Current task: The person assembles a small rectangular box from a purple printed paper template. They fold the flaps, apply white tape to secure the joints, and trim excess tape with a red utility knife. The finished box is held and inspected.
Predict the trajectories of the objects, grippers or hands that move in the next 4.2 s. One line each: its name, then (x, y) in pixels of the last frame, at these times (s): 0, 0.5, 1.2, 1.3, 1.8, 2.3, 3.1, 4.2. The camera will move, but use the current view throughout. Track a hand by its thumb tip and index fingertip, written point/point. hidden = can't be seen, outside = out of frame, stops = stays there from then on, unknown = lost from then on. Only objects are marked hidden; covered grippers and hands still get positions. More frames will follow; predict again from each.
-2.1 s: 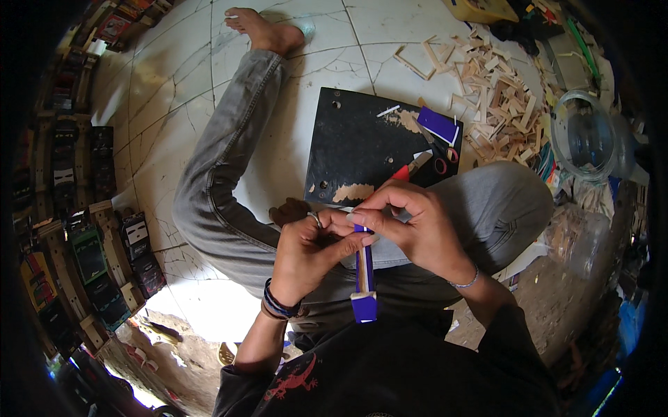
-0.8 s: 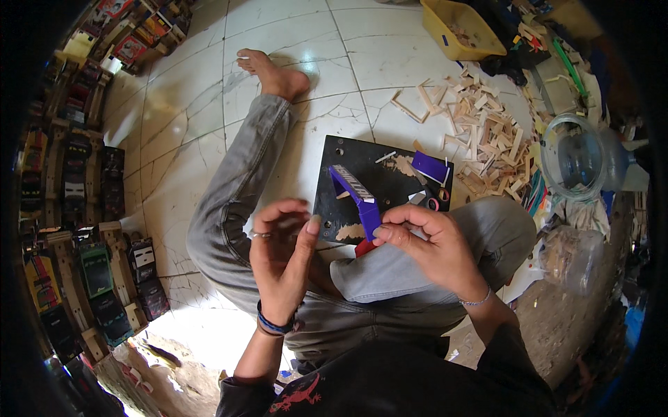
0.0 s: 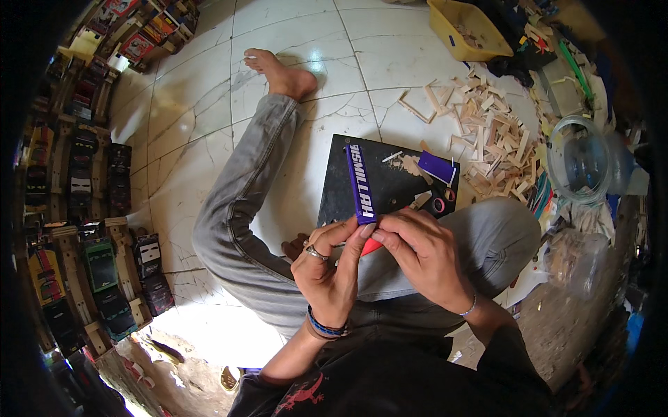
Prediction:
purple U-shaped wooden frame with white lettering: (359, 188) (353, 184) (412, 193) (430, 196) (476, 192) (477, 191) (365, 196) (343, 218)
left hand: (360, 232)/(355, 222) (368, 237)/(360, 222) (408, 274)/(398, 260) (412, 278)/(401, 267) (422, 291)/(422, 274) (420, 289)/(425, 273) (347, 229)/(357, 217) (337, 274)/(336, 261)
right hand: (380, 235)/(381, 226) (383, 237)/(380, 223) (400, 247)/(404, 238) (399, 254)/(410, 240) (418, 254)/(421, 251) (417, 265)/(418, 254) (374, 240)/(379, 232) outside

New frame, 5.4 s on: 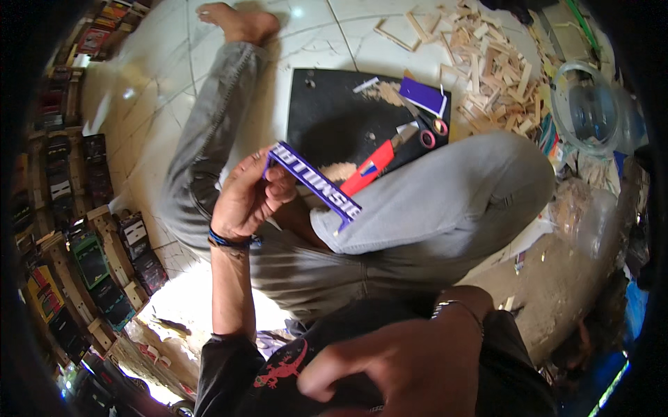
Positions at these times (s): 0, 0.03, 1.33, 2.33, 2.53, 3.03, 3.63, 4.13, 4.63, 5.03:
purple U-shaped wooden frame with white lettering: (314, 182) (314, 183) (358, 157) (352, 155) (360, 157) (395, 167) (357, 218) (367, 218) (320, 192) (338, 137)
left hand: (261, 152)/(276, 161) (259, 151)/(274, 160) (339, 226)/(337, 209) (330, 223)/(327, 197) (335, 226)/(332, 205) (333, 239)/(334, 223) (341, 234)/(340, 219) (322, 223)/(334, 213) (277, 163)/(281, 146) (311, 101)/(318, 102)
right hand: outside outside (380, 145)/(350, 144) (376, 148)/(348, 144) (386, 149)/(351, 141) (384, 255)/(378, 232) (387, 244)/(380, 238) (401, 170)/(409, 168) (443, 103)/(435, 84) (410, 90)/(409, 78)

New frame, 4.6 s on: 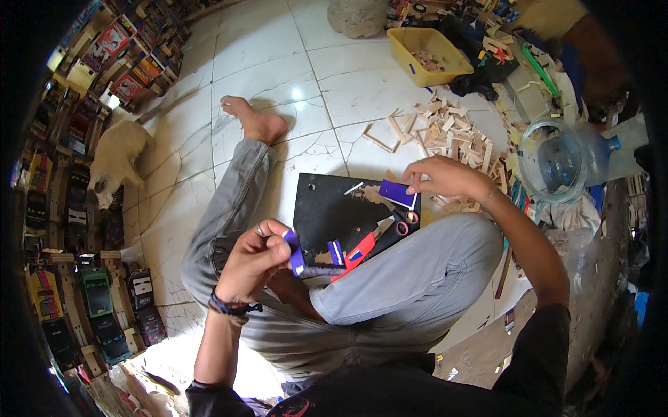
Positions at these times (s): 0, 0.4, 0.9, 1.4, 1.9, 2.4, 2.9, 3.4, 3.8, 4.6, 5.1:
purple U-shaped wooden frame with white lettering: (318, 269) (332, 229) (328, 238) stops
purple sticker sheet: (397, 193) (397, 187) (342, 176) (319, 197) (317, 187) (326, 168) (320, 189) (311, 205) stops
left hand: (289, 246)/(292, 234) (312, 200)/(317, 201) (302, 184)/(300, 174) (318, 181)/(298, 151) (321, 176)/(311, 148) (327, 174)/(321, 146) (315, 183)/(319, 165) (307, 192)/(311, 171) (309, 195)/(310, 174) (309, 195)/(309, 168) (307, 194)/(306, 166)
right hand: (415, 196)/(409, 180) (390, 188)/(389, 177) (351, 153)/(352, 148) (343, 170)/(324, 167) (349, 166)/(334, 167) (358, 160)/(352, 160) (354, 174)/(344, 176) (345, 184)/(336, 182) (347, 189)/(340, 184) (344, 193)/(341, 189) (350, 189)/(343, 191)

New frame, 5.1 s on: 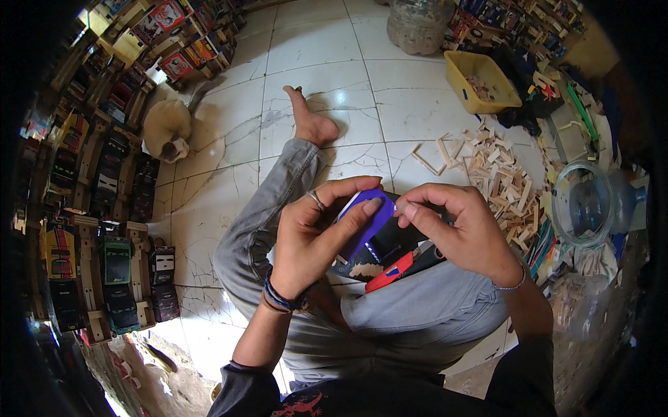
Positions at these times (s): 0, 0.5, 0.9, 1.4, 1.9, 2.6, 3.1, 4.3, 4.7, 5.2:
purple U-shaped wooden frame with white lettering: (374, 253) (374, 253) (374, 253) (374, 253) (374, 253) (374, 253) (374, 253) (373, 251) (382, 248) (392, 236)
purple sticker sheet: (369, 217) (371, 221) (373, 221) (382, 209) (328, 174) (379, 195) (416, 136) (400, 141) (411, 140) (391, 174)
pale yellow backing paper: hidden hidden hidden (398, 226) (437, 192) hidden hidden hidden hidden hidden
left hand: (372, 209)/(372, 181) (372, 213)/(374, 186) (370, 210)/(374, 185) (374, 214)/(378, 198) (293, 190)/(302, 180) (348, 199)/(357, 189) (357, 214)/(346, 209) (355, 212)/(357, 205) (362, 212)/(366, 201) (374, 222)/(377, 206)
right hand: (411, 211)/(402, 211) (411, 214)/(404, 214) (410, 214)/(402, 214) (404, 213)/(401, 207) (456, 167)/(471, 171) (395, 192)/(402, 182) (429, 153)/(432, 146) (405, 162)/(413, 152) (418, 155)/(423, 149) (399, 193)/(400, 178)

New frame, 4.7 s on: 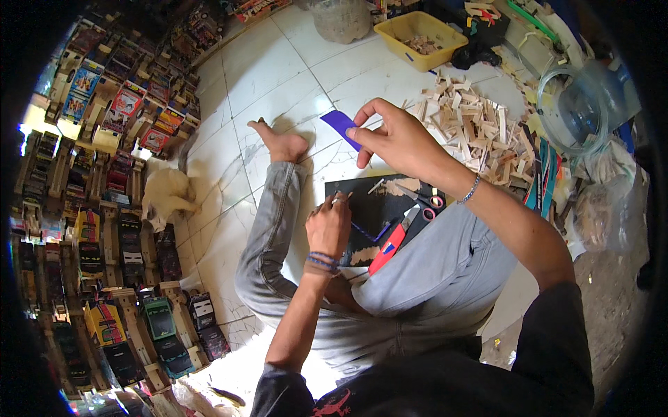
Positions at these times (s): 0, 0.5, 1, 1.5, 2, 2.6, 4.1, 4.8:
purple U-shaped wooden frame with white lettering: (361, 230) (343, 220) (318, 204) (306, 224) (314, 247) (317, 252) (314, 253) (316, 247)
purple sticker sheet: (342, 127) (334, 164) (329, 159) (351, 153) (365, 248) (367, 252) (362, 253) (345, 247)
left hand: (344, 205)/(345, 194) (335, 211)/(327, 196) (336, 215)/(314, 183) (322, 236)/(301, 211) (338, 262)/(319, 230) (338, 263)/(327, 238) (336, 268)/(314, 242) (336, 262)/(317, 235)
right hand: (351, 137)/(360, 129) (342, 178)/(347, 163) (346, 190)/(345, 158) (361, 154)/(369, 141) (358, 240)/(366, 238) (359, 244)/(368, 241) (347, 244)/(359, 246) (358, 240)/(360, 230)

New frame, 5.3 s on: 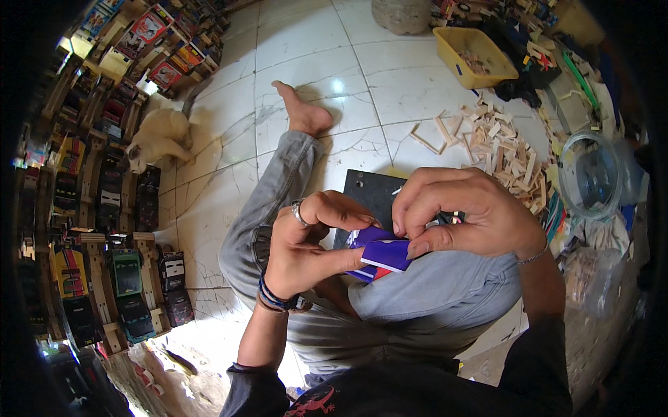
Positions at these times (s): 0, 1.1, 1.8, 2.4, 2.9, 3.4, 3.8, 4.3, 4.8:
purple U-shaped wooden frame with white lettering: (357, 242) (348, 238) (347, 238) (349, 248) (343, 247) (349, 186) (330, 236) (330, 249) (369, 233)
purple sticker sheet: (386, 254) (403, 248) (400, 248) (401, 252) (390, 247) (385, 213) (388, 234) (382, 254) (381, 237)
red utility knife: (382, 273) (382, 273) (382, 273) (382, 273) (382, 273) (382, 273) (382, 273) (382, 273) (405, 244)
left hand: (371, 258)/(357, 225) (370, 260)/(353, 219) (371, 261)/(356, 226) (368, 263)/(368, 243) (359, 257)/(359, 241) (345, 244)/(346, 198) (338, 256)/(316, 211) (347, 237)/(343, 218) (356, 229)/(358, 217)
right hand: (415, 256)/(414, 235) (402, 234)/(405, 232) (401, 234)/(403, 233) (399, 236)/(402, 237) (390, 229)/(390, 217) (389, 228)/(398, 213) (381, 247)/(369, 249) (387, 271)/(398, 237) (398, 252)/(419, 240)

